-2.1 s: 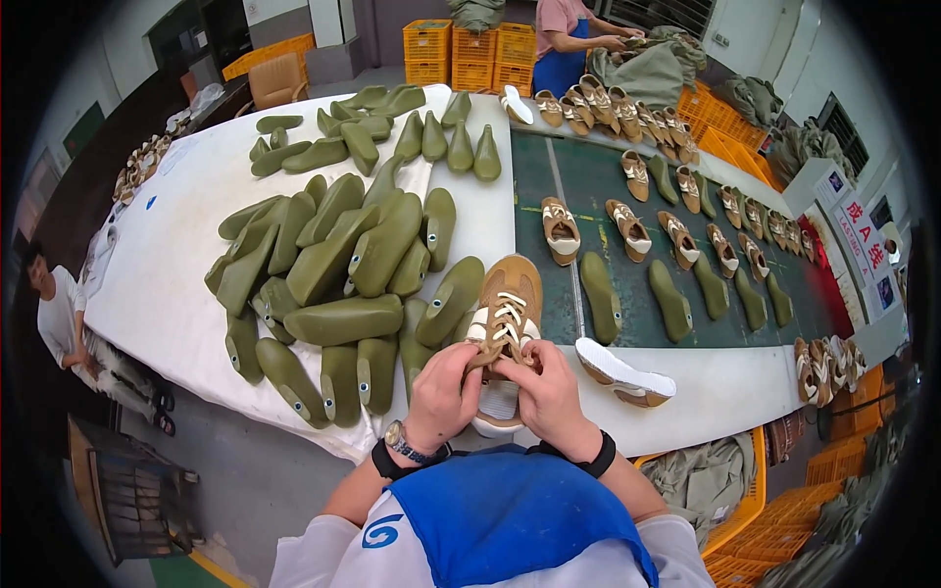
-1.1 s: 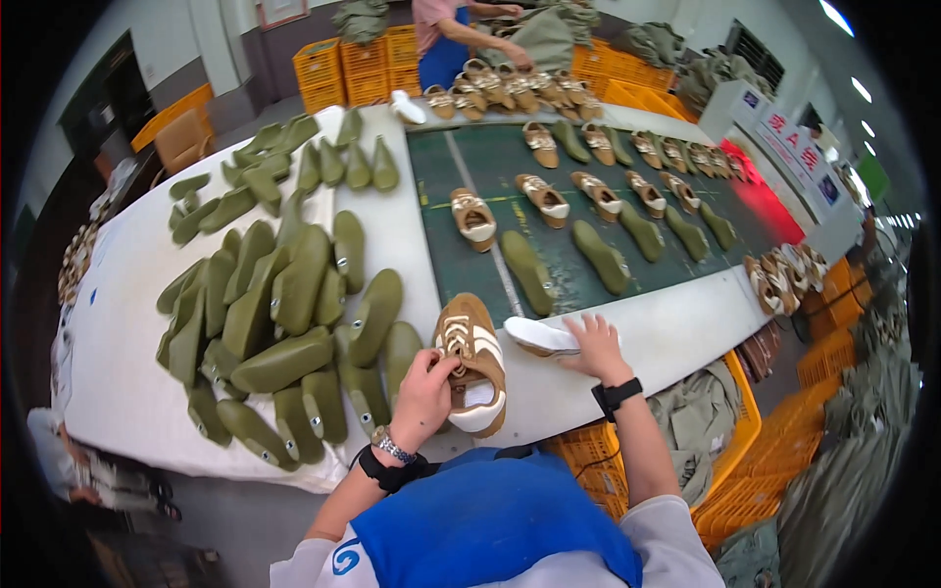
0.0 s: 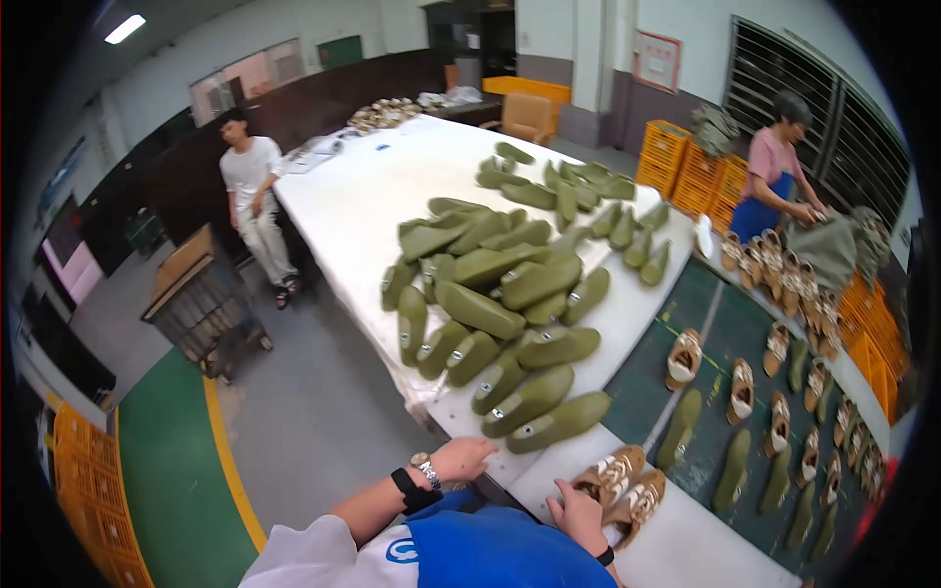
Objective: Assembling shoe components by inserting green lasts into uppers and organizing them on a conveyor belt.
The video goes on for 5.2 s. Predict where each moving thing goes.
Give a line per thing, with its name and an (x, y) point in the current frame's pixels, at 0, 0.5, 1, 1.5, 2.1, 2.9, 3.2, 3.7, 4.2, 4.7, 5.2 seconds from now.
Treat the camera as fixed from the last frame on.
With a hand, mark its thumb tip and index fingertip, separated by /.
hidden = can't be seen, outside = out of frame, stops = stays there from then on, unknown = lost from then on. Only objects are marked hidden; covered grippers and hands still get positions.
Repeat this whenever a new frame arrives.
green shoe last: (562, 422) (562, 422) (562, 422) (562, 422) (562, 422) (562, 422) (562, 422) (562, 422) (562, 422) (537, 460) outside
green shoe last: (528, 401) (528, 401) (528, 401) (528, 401) (528, 401) (528, 401) (528, 401) (528, 401) (538, 393) (538, 400) (579, 545)
left hand: (486, 462)/(497, 445) (428, 349)/(428, 332) (469, 370)/(477, 343) (467, 358)/(476, 335) (464, 359)/(474, 333) (464, 364)/(474, 341) (461, 361)/(471, 340) (466, 360)/(476, 340) (518, 430)/(541, 405) (525, 410)/(542, 406) (568, 502)/(601, 508)
right hand: (551, 502)/(559, 490) (547, 472)/(564, 459) (525, 431)/(570, 425) (526, 428)/(545, 414) (525, 427)/(538, 417) (525, 430)/(541, 422) (524, 427)/(543, 415) (536, 439)/(552, 423) (540, 429)/(563, 417) (544, 473)/(560, 467) outside

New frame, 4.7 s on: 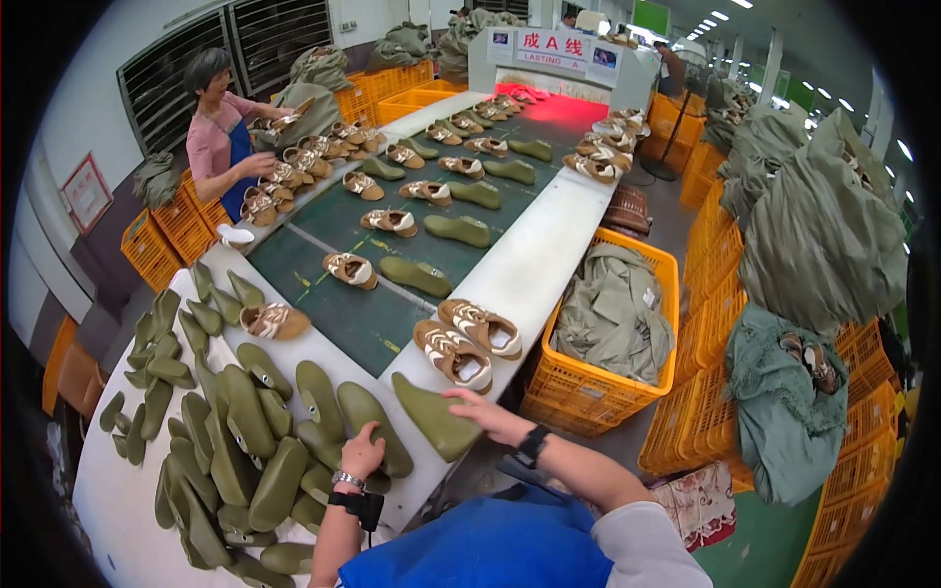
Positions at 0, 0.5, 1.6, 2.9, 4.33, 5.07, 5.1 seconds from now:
green shoe last: (437, 417) (699, 357) (710, 287) (677, 191) (666, 129) (574, 114) (571, 116)
green shoe last: (372, 426) (511, 354) (619, 309) (629, 285) (555, 132) stops
left hand: (382, 440)/(376, 423) (485, 368)/(485, 342) (617, 308)/(600, 303) (636, 294)/(615, 292) (559, 133)/(553, 132) (564, 187)/(549, 177) (566, 201)/(547, 188)
right hand: (450, 408)/(441, 396) (725, 372)/(716, 354) (725, 293)/(717, 286) (692, 190)/(684, 185) (679, 126)/(675, 127) (578, 113)/(574, 108) (574, 115)/(571, 111)

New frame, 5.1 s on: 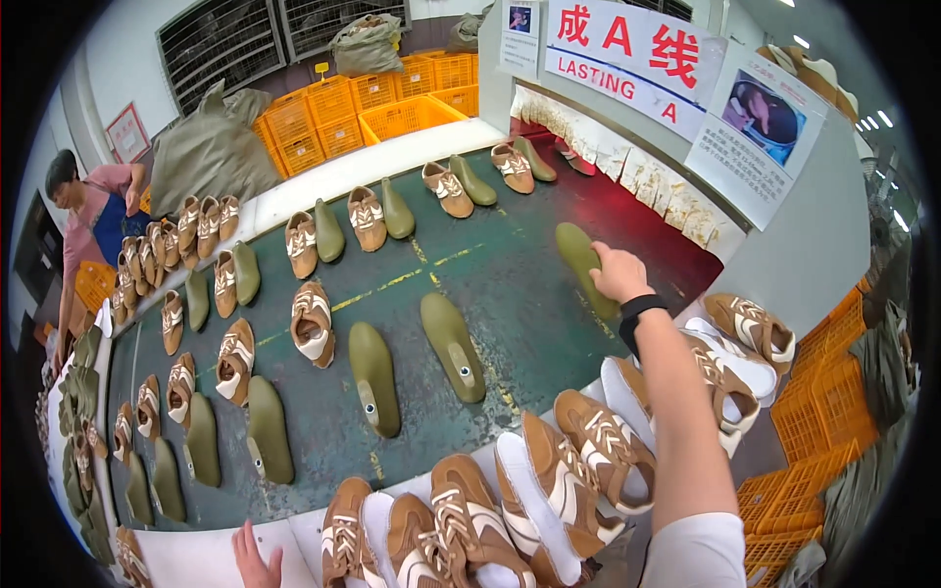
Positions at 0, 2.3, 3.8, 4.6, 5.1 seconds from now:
brown sneaker upper with white stripes: hidden (132, 552) (227, 490) (252, 462) (423, 333)
brown sneaker upper with white stripes: (131, 559) (150, 550) (480, 361) (547, 255) (547, 255)
green shoe last: (587, 269) (603, 281) stops
left hand: (277, 556)/(245, 524) (154, 567)/(142, 564) (227, 524)/(207, 511) (248, 511)/(280, 492) (291, 573)/(302, 555)
right hand: (593, 272)/(595, 250) outside (505, 413)/(515, 400) (412, 465)/(391, 434) (439, 362)/(432, 346)

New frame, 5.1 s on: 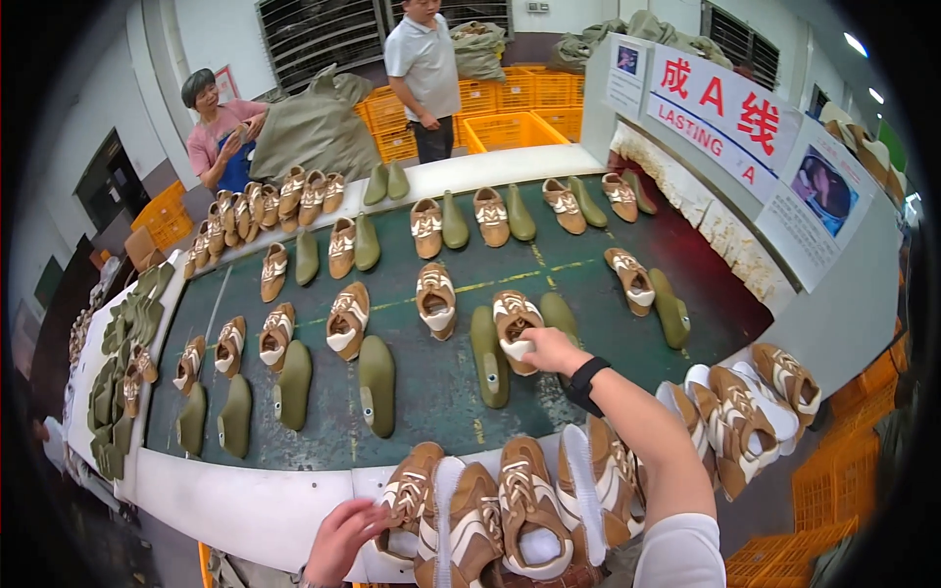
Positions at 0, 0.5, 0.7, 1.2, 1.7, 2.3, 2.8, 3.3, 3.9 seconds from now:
brown sneaker upper with white stripes: (518, 329) (511, 301) (511, 301) (511, 301) (511, 301) (511, 301) (511, 301) hidden hidden
left hand: (357, 515)/(368, 502) outside/(313, 578) outside unknown
right hand: (526, 356)/(522, 342) (549, 342)/(532, 327) (534, 398)/(516, 378) outside outside outside outside outside (117, 469)/(121, 464)

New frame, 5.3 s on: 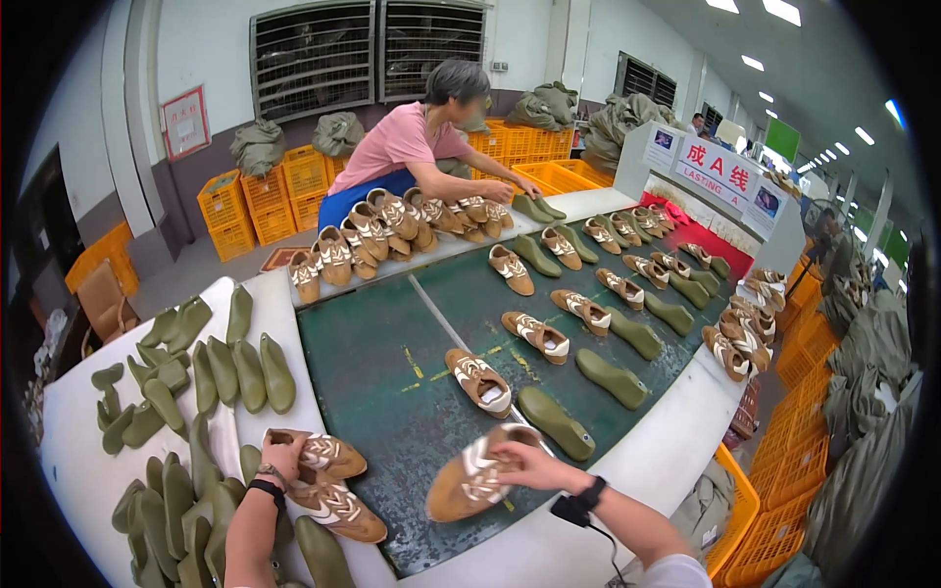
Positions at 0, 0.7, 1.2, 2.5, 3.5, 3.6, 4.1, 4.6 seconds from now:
green shoe last: (324, 554) (324, 554) (323, 563) (431, 436) (459, 419) stops
brown sneaker upper with white stripes: (479, 473) (520, 566) (503, 575) (502, 570) (515, 548) (495, 507) (408, 404) (408, 386)
brown sneaker upper with white stripes: (318, 456) outside outside outside outside stops
brown sneaker upper with white stripes: (337, 509) outside outside outside outside stops
left hand: (294, 461)/(303, 433) outside outside (466, 582)/(457, 552) outside outside outside outside
right hand: (495, 477)/(489, 450) (525, 586)/(514, 566) (500, 573)/(491, 557) (448, 462)/(461, 447) outside/(545, 574) (527, 559)/(533, 534) (418, 436)/(420, 420) outside

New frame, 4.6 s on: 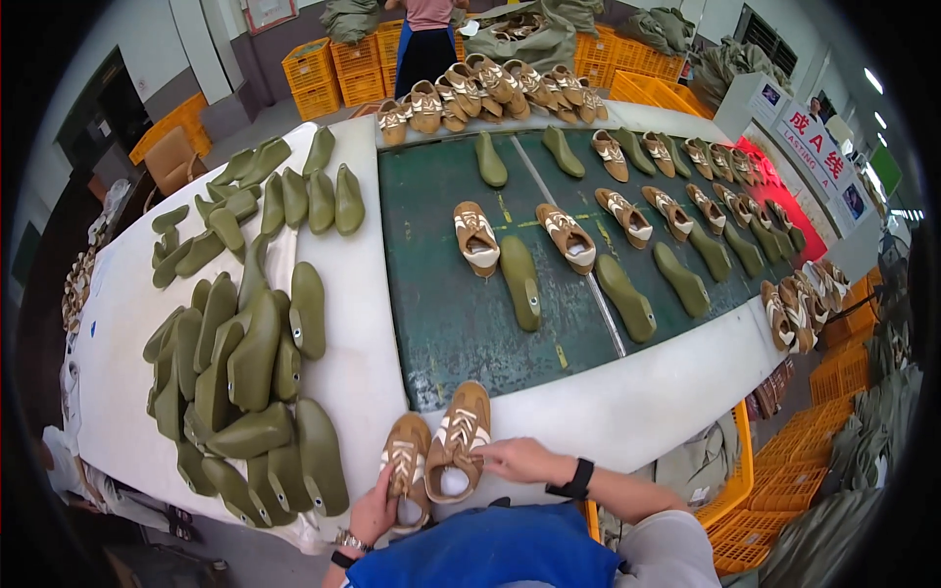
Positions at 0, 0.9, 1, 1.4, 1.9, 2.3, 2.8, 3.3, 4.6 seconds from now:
green shoe last: (321, 456) (323, 448) (342, 447) (375, 345) (432, 311) (440, 315) stops
brown sneaker upper with white stripes: (459, 441) (523, 432) (530, 438) (526, 439) (526, 439) (526, 439) (527, 432) (534, 433) (422, 435)
brown sneaker upper with white stripes: (407, 467) (432, 448) (432, 448) (432, 448) (432, 448) (432, 448) (433, 449) (429, 464) (438, 528)
left hand: (397, 501)/(387, 466) (345, 471)/(319, 469) (359, 471)/(333, 470) (362, 361)/(350, 354) (429, 326)/(410, 293) (415, 355)/(409, 322) (431, 491)/(403, 447) (423, 481)/(401, 447) (414, 474)/(402, 459)
right hand: (484, 470)/(474, 454) (536, 492)/(548, 470) (547, 495)/(558, 472) (590, 441)/(599, 426) (588, 448)/(592, 442) (588, 442)/(593, 435) (501, 482)/(504, 462) (534, 452)/(529, 443) (458, 472)/(439, 453)

